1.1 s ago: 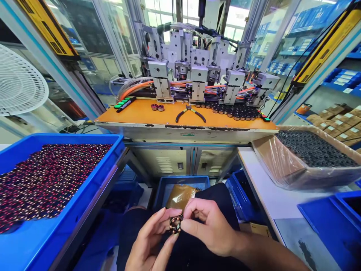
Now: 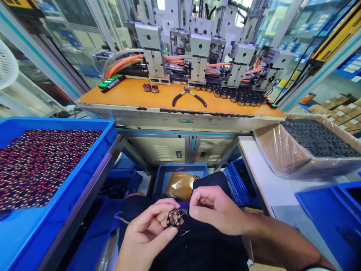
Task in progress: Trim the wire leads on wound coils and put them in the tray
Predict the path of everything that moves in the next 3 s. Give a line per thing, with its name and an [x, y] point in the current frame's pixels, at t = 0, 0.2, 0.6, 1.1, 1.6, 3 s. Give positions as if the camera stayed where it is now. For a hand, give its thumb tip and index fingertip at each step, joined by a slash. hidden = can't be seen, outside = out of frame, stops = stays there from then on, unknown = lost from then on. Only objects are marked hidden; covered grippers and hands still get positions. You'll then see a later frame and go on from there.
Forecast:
copper-wound ring coil: [174, 218] [177, 221] [182, 234] [183, 236] [186, 238] [179, 245]
left hand: [176, 225]/[173, 209] [179, 227]/[178, 214] [186, 243]/[185, 222] [187, 247]/[184, 222] [192, 250]/[187, 230] outside/[186, 241]
right hand: [185, 216]/[192, 216] [182, 223]/[190, 220] [197, 235]/[195, 223] [181, 220]/[191, 226] [192, 229]/[190, 236] [189, 252]/[190, 242]

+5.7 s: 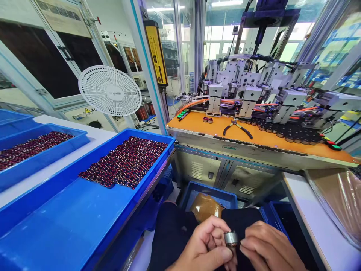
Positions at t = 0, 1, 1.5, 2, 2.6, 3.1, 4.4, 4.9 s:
copper-wound ring coil: [231, 239] [227, 236] [227, 227] [225, 226] [224, 228] [228, 220] hidden hidden
left hand: [231, 257]/[232, 240] [217, 250]/[216, 230] [230, 238]/[224, 226] [224, 234]/[220, 221] [218, 231]/[215, 223] [231, 243]/[226, 217] [224, 237]/[234, 228] unknown
right hand: [250, 246]/[244, 248] [241, 234]/[237, 241] [240, 227]/[238, 235] [235, 225]/[235, 236] [224, 241]/[215, 236] [241, 230]/[233, 219] [247, 256]/[238, 241] [234, 214]/[239, 220]

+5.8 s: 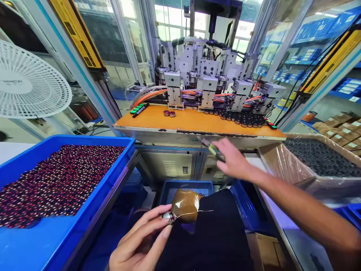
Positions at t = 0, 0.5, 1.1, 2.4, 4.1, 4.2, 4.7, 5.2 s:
copper-wound ring coil: [169, 217] [178, 217] [179, 222] [177, 225] [85, 255] outside [18, 230] hidden
black and green cutting pliers: [213, 149] [205, 240] [201, 239] [203, 242] [190, 114] stops
left hand: [167, 228]/[171, 222] [174, 228]/[180, 221] [176, 230]/[182, 223] [169, 240]/[163, 229] [55, 268]/[72, 250] outside/[41, 257] [32, 227]/[28, 225] [48, 197]/[37, 186]
right hand: [221, 163]/[212, 148] [214, 270]/[195, 231] [210, 270]/[191, 234] outside/[191, 236] [194, 119]/[196, 114] [193, 119]/[197, 116] stops

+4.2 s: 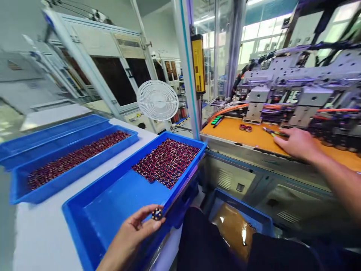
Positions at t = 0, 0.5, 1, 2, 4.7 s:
copper-wound ring coil: [157, 214] [151, 182] hidden hidden hidden
red-wound ring coil: [243, 127] [243, 127] [243, 127] hidden [263, 269]
black and green cutting pliers: [273, 134] [272, 133] [276, 132] [278, 133] [303, 145]
left hand: [163, 216]/[162, 208] [156, 184]/[153, 182] [167, 171]/[163, 162] [222, 117]/[218, 117] outside/[266, 261]
right hand: [274, 137]/[279, 134] [275, 137]/[280, 134] [275, 137]/[278, 136] [276, 136]/[277, 136] outside

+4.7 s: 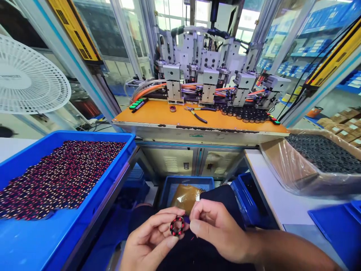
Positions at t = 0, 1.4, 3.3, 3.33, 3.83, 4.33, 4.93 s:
red-wound ring coil: [177, 226] [188, 238] [187, 250] [187, 250] [189, 238] [190, 222] [197, 249]
right hand: [186, 226]/[194, 228] [188, 219]/[194, 222] [198, 257]/[196, 248] [199, 255]/[197, 248] [201, 236]/[198, 239] [204, 225]/[199, 230] [201, 260]/[204, 260]

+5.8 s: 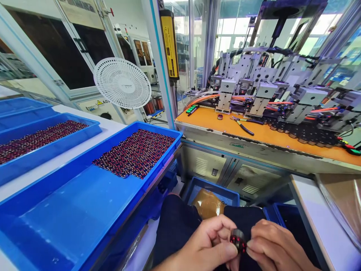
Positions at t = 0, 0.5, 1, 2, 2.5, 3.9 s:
red-wound ring coil: [238, 241] [237, 242] [232, 223] [233, 218] [230, 218] [235, 218]
left hand: [236, 249]/[238, 244] [225, 239]/[235, 235] [226, 236]/[215, 223] [231, 228]/[226, 216] [227, 229]/[222, 217] [232, 226]/[236, 217]
right hand: [258, 244]/[251, 248] [256, 243]/[251, 248] [248, 222]/[243, 226] [244, 218]/[245, 229] [236, 231]/[227, 224] [245, 224]/[245, 230]

